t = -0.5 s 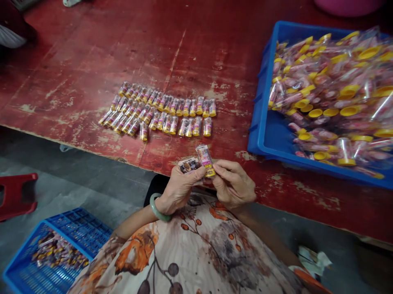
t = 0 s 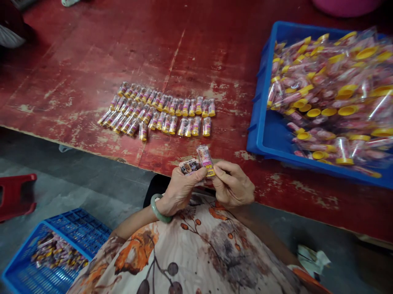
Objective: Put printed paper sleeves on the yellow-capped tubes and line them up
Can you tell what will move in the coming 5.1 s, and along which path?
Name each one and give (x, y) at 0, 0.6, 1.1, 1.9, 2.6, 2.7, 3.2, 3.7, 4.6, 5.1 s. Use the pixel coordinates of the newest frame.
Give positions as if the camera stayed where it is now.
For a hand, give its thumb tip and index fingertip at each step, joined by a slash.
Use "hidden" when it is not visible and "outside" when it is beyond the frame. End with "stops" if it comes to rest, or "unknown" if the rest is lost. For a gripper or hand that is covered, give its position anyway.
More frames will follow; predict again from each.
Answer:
yellow-capped tube with printed sleeve: (206, 161) (206, 161) (205, 157) (212, 123) stops
stack of printed paper sleeves: (190, 166) (190, 166) (189, 162) (183, 153) (194, 157) (195, 157) (196, 154) (184, 155) (185, 150) (183, 152)
clear yellow-capped tube with pink contents: hidden hidden hidden hidden hidden (306, 135) (251, 169) (211, 165) (207, 160) (205, 163)
left hand: (209, 169)/(207, 167) (211, 168)/(207, 166) (209, 164)/(207, 163) (184, 139)/(189, 144) (203, 154)/(203, 156) (203, 153)/(203, 156) (210, 154)/(206, 152) (197, 152)/(196, 150) (199, 152)/(193, 149) (197, 150)/(191, 152)
right hand: (214, 174)/(210, 170) (215, 174)/(211, 169) (214, 174)/(213, 161) (205, 118)/(212, 119) (292, 126)/(298, 136) (291, 128)/(300, 136) (252, 153)/(252, 159) (210, 155)/(205, 159) (216, 166)/(212, 162) (210, 170)/(209, 163)

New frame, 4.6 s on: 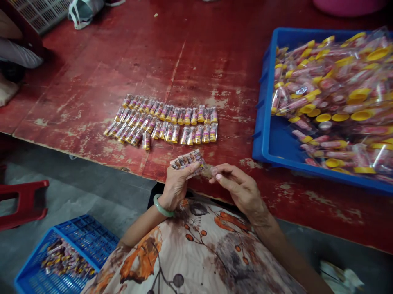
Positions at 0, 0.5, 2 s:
right hand: (219, 178)/(215, 173) (213, 182)/(211, 174) (211, 188)/(213, 179)

